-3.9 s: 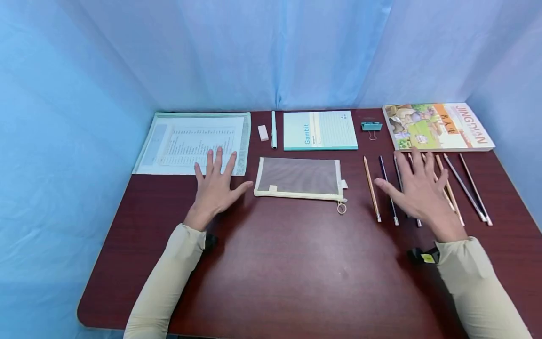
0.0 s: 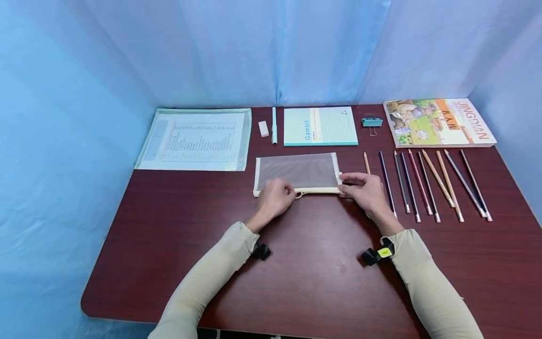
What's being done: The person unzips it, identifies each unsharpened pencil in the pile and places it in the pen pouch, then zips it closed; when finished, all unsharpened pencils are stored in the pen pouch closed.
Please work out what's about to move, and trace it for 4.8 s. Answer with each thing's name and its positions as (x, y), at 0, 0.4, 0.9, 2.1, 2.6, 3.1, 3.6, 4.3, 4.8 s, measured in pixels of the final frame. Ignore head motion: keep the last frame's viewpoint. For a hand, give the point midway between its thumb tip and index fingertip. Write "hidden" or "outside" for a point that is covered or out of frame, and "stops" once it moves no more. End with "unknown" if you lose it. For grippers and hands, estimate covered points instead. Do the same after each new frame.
mesh zipper pen pouch: (297, 173) (297, 173) (297, 173) (298, 176) (296, 175) (296, 177) (295, 187) (284, 192) (279, 192)
left hand: (297, 194) (273, 194) (252, 194) (277, 194) (281, 185) (293, 191) (298, 199) (296, 197) (296, 192)
right hand: (343, 181) (343, 182) (343, 182) (342, 182) (343, 182) (343, 182) (343, 180) (386, 174) (385, 181)

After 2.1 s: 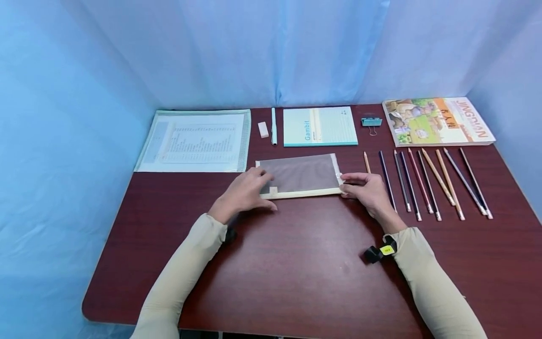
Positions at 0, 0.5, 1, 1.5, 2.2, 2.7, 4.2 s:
mesh zipper pen pouch: (299, 176) (297, 175) (297, 177) (295, 188) (285, 193) (280, 192) (281, 191)
blue unsharpened pencil: (388, 184) (388, 184) (388, 184) (388, 184) (388, 184) (388, 184) (311, 196)
left hand: (278, 194) (282, 186) (294, 192) (298, 199) (297, 198) (297, 192) (299, 191)
right hand: (343, 182) (344, 182) (343, 182) (343, 180) (386, 174) (386, 180) (311, 186)

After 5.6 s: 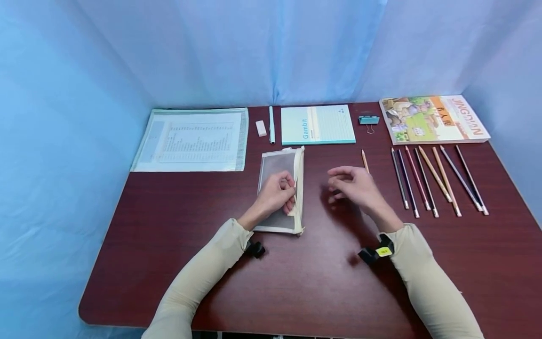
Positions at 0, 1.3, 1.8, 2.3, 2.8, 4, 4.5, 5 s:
blue unsharpened pencil: (408, 183) (408, 183) (410, 184) (406, 180) (353, 188) hidden hidden hidden
right hand: (333, 177) (413, 180) (415, 184) (404, 172) (353, 178) (303, 179) (316, 179) (367, 169)

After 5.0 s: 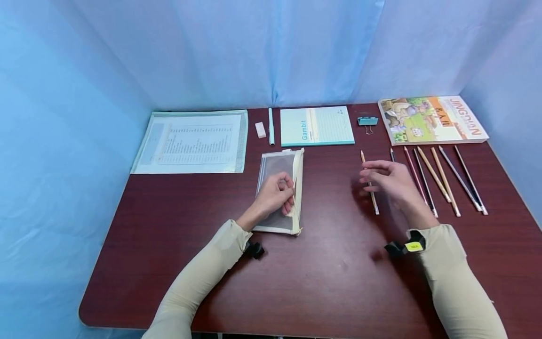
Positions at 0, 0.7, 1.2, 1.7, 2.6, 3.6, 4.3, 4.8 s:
dark green unsharpened pencil: (425, 183) (425, 183) (425, 183) (426, 183) (416, 173) (312, 197) (297, 198) hidden
right hand: (366, 169) (426, 169) (431, 177) (431, 179) (412, 166) (312, 186) (301, 183) (329, 177)

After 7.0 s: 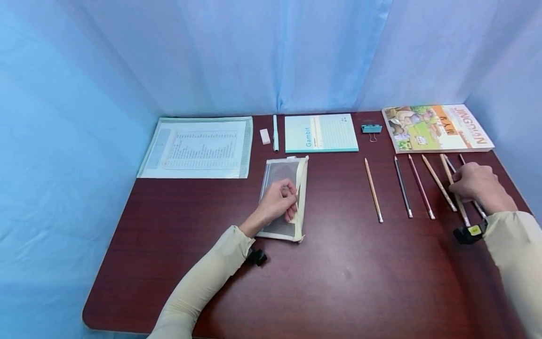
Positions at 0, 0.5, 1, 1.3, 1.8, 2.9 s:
tan unsharpened pencil: (455, 190) (449, 180) (383, 187) (344, 197) (314, 199) (299, 200)
right hand: (457, 190) (447, 175) (384, 179) (345, 188) (312, 187) (303, 188)

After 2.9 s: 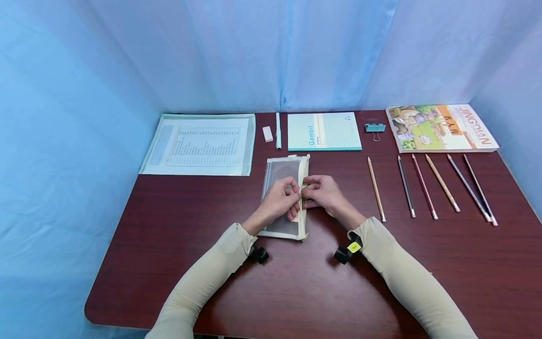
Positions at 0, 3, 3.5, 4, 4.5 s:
black unsharpened pencil: (480, 189) (491, 174) (420, 178) (350, 197) (312, 200)
right hand: (305, 186) (485, 172) (422, 168) (349, 184) (312, 184)

